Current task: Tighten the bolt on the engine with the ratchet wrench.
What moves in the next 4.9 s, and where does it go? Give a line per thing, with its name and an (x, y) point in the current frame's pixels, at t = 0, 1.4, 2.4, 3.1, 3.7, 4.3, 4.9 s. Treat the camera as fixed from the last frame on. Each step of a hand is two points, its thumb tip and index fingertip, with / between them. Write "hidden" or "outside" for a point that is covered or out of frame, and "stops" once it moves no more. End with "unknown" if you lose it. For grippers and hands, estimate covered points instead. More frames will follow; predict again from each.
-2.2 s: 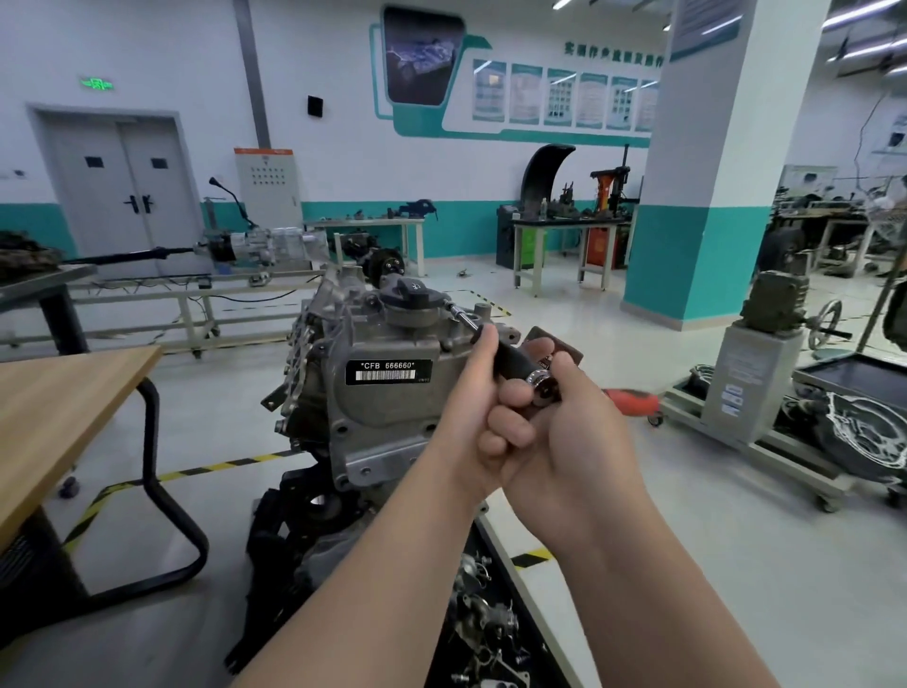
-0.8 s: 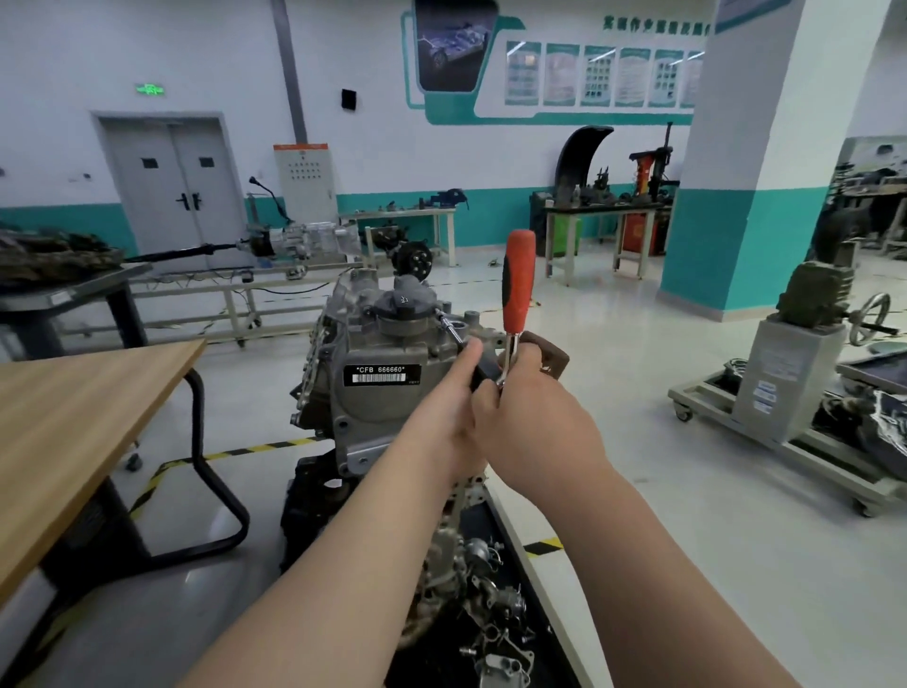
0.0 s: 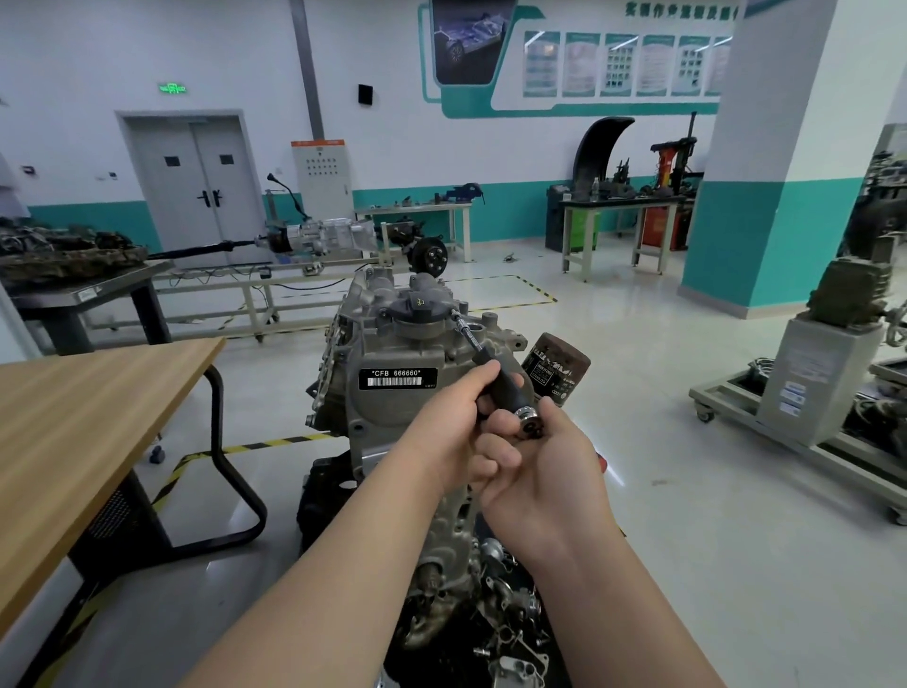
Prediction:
red-handled ratchet wrench with black socket extension: (531, 423) (566, 424) (512, 361) (553, 423) (546, 358) (565, 363) (529, 423)
left hand: (496, 362)/(519, 390) (479, 360)/(520, 383) (478, 361)/(512, 388) (486, 366)/(503, 421) (489, 372)/(511, 389) (478, 363)/(514, 397) (492, 378)/(505, 429)
right hand: (532, 392)/(487, 382) (517, 384)/(495, 365) (474, 390)/(491, 384) (514, 375)/(476, 379) (488, 386)/(504, 368) (504, 372)/(492, 388) (526, 393)/(489, 390)

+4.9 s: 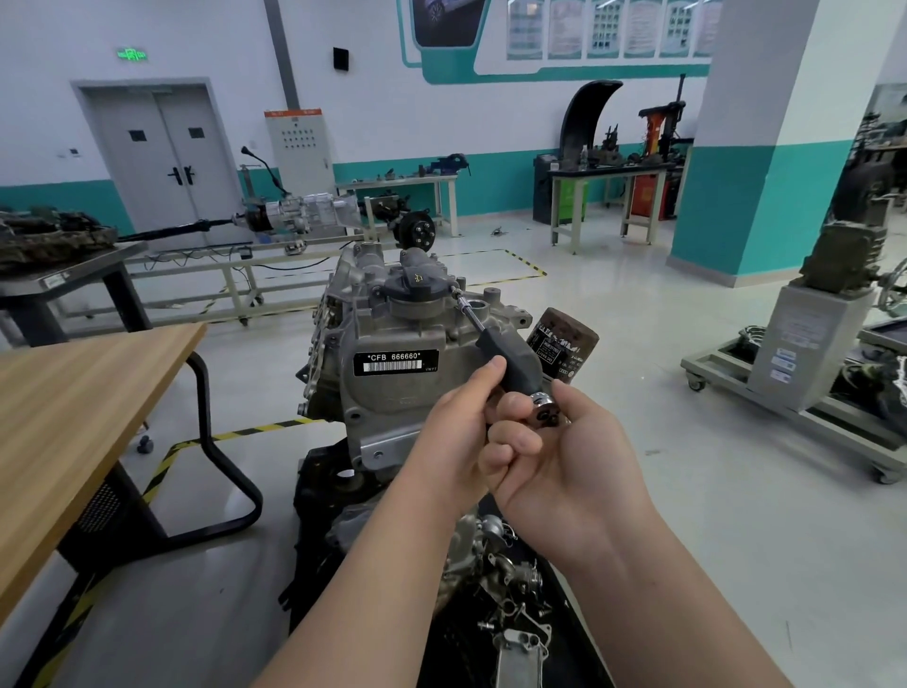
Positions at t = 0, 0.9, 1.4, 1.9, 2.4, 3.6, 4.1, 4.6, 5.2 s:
red-handled ratchet wrench with black socket extension: (546, 409) (532, 349) (561, 413) (573, 417) (539, 328) (590, 412) (509, 327) (598, 377) (551, 395)
left hand: (502, 360)/(521, 416) (498, 355)/(532, 377) (498, 360)/(532, 377) (497, 358)/(510, 420) (509, 349)/(530, 360) (513, 350)/(536, 391) (518, 333)/(543, 361) (505, 347)/(517, 415) (526, 344)/(529, 410)
right hand: (542, 375)/(502, 374) (497, 377)/(515, 364) (531, 367)/(502, 354) (534, 369)/(491, 374) (500, 362)/(522, 353) (536, 368)/(495, 379) (499, 356)/(522, 350) (542, 360)/(508, 393) (548, 366)/(517, 373)

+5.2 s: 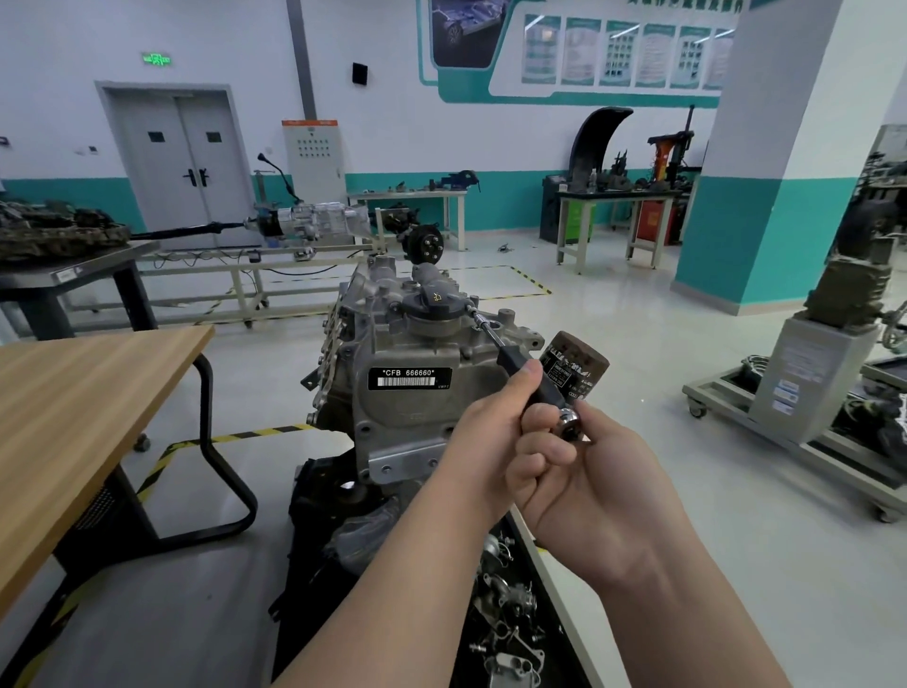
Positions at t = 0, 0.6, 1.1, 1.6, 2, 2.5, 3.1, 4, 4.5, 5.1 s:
red-handled ratchet wrench with black socket extension: (565, 421) (558, 363) (613, 379) (608, 422) (593, 364) (613, 397) (546, 434) (545, 362) (608, 423) (609, 406)
left hand: (541, 368)/(544, 435) (540, 362)/(564, 400) (529, 368)/(544, 401) (523, 374)/(517, 450) (532, 376)/(553, 395) (517, 378)/(519, 442) (528, 391)/(516, 442) (516, 378)/(554, 404) (529, 386)/(507, 459) (534, 379)/(509, 453)
right hand: (564, 392)/(534, 397) (521, 397)/(546, 388) (550, 378)/(534, 417) (545, 387)/(513, 423) (535, 385)/(545, 380) (558, 384)/(532, 422) (549, 402)/(513, 415) (506, 396)/(524, 367) (542, 399)/(516, 431) (540, 397)/(516, 442)

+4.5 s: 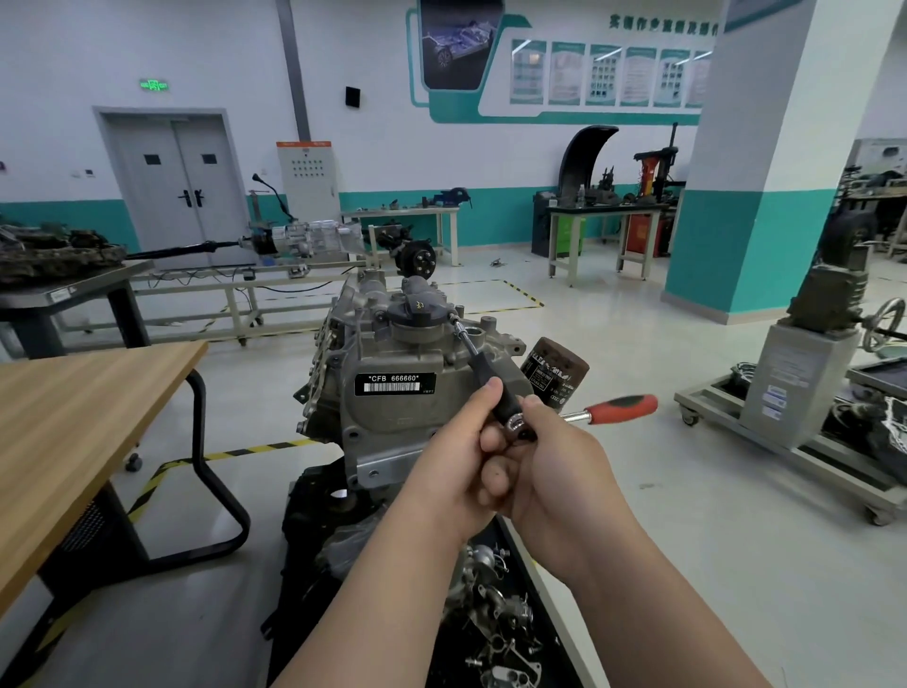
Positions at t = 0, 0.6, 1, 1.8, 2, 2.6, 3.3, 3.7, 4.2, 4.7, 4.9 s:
red-handled ratchet wrench with black socket extension: (578, 417) (580, 402) (507, 371) (575, 425) (576, 424) (549, 362) (542, 375) (566, 402) (523, 420) (541, 359) (523, 347)
left hand: (504, 384)/(484, 453) (511, 379)/(486, 448) (524, 379)/(527, 408) (503, 377)/(482, 446) (507, 378)/(483, 444) (507, 379)/(515, 406) (486, 368)/(518, 410) (480, 365)/(487, 429) (492, 365)/(518, 406) (487, 366)/(535, 384) (482, 367)/(533, 383)
right hand: (517, 398)/(492, 428) (516, 396)/(494, 439) (489, 398)/(511, 351) (517, 399)/(489, 418) (514, 398)/(489, 417) (494, 383)/(503, 387) (483, 389)/(493, 376) (510, 377)/(475, 392) (524, 394)/(498, 376) (488, 382)/(514, 389) (480, 381)/(519, 382)

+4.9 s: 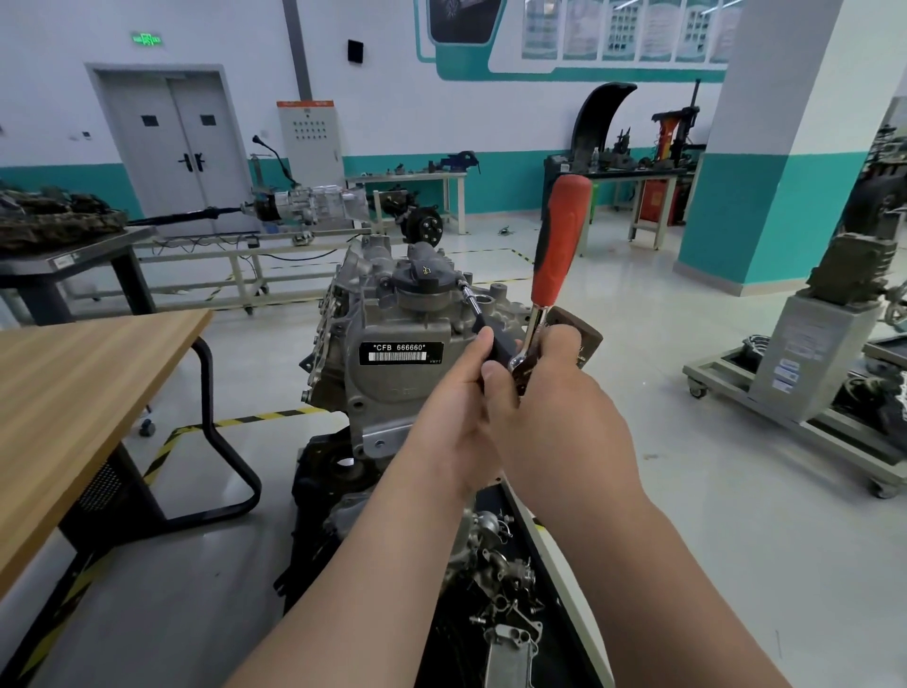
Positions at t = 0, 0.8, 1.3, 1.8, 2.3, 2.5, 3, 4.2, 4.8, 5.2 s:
red-handled ratchet wrench with black socket extension: (537, 315) (573, 405) (585, 370) (504, 335) (578, 351) (590, 371) (582, 400) (541, 319) (579, 389) (581, 390)
left hand: (492, 336)/(547, 354) (503, 346)/(517, 384) (501, 346)/(499, 406) (502, 344)/(518, 370) (485, 346)/(526, 371) (495, 347)/(489, 411) (500, 341)/(500, 411) (502, 347)/(547, 348) (498, 348)/(534, 371) (501, 352)/(532, 383)
right hand: (491, 351)/(533, 352) (531, 364)/(491, 366) (519, 358)/(494, 397) (488, 363)/(507, 345) (511, 354)/(498, 368) (523, 351)/(488, 378) (528, 356)/(493, 367) (511, 350)/(530, 336) (509, 378)/(485, 393) (514, 375)/(482, 393)

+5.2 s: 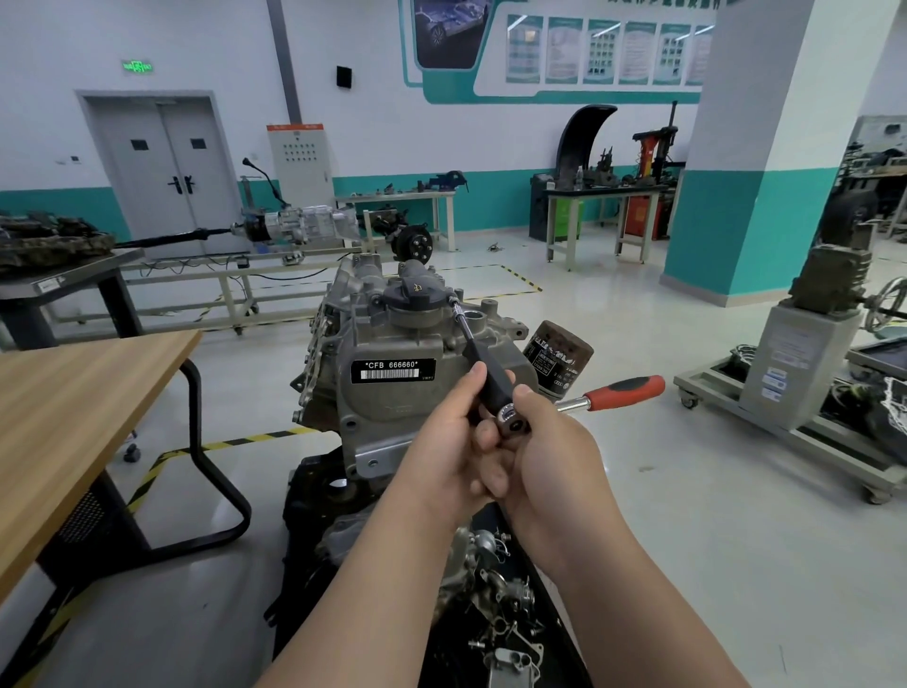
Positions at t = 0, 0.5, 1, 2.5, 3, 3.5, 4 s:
red-handled ratchet wrench with black socket extension: (574, 404) (538, 356) (561, 375) (504, 348) (575, 406) (569, 414) (479, 360)
left hand: (493, 367)/(525, 398) (498, 366)/(535, 378) (478, 355)/(527, 386) (492, 370)/(535, 388) (487, 373)/(474, 442) (489, 370)/(471, 443) (503, 364)/(514, 401)
right hand: (507, 390)/(475, 409) (494, 393)/(526, 359) (492, 379)/(496, 378) (483, 381)/(520, 308) (514, 378)/(485, 407) (509, 382)/(477, 420) (483, 392)/(505, 317)

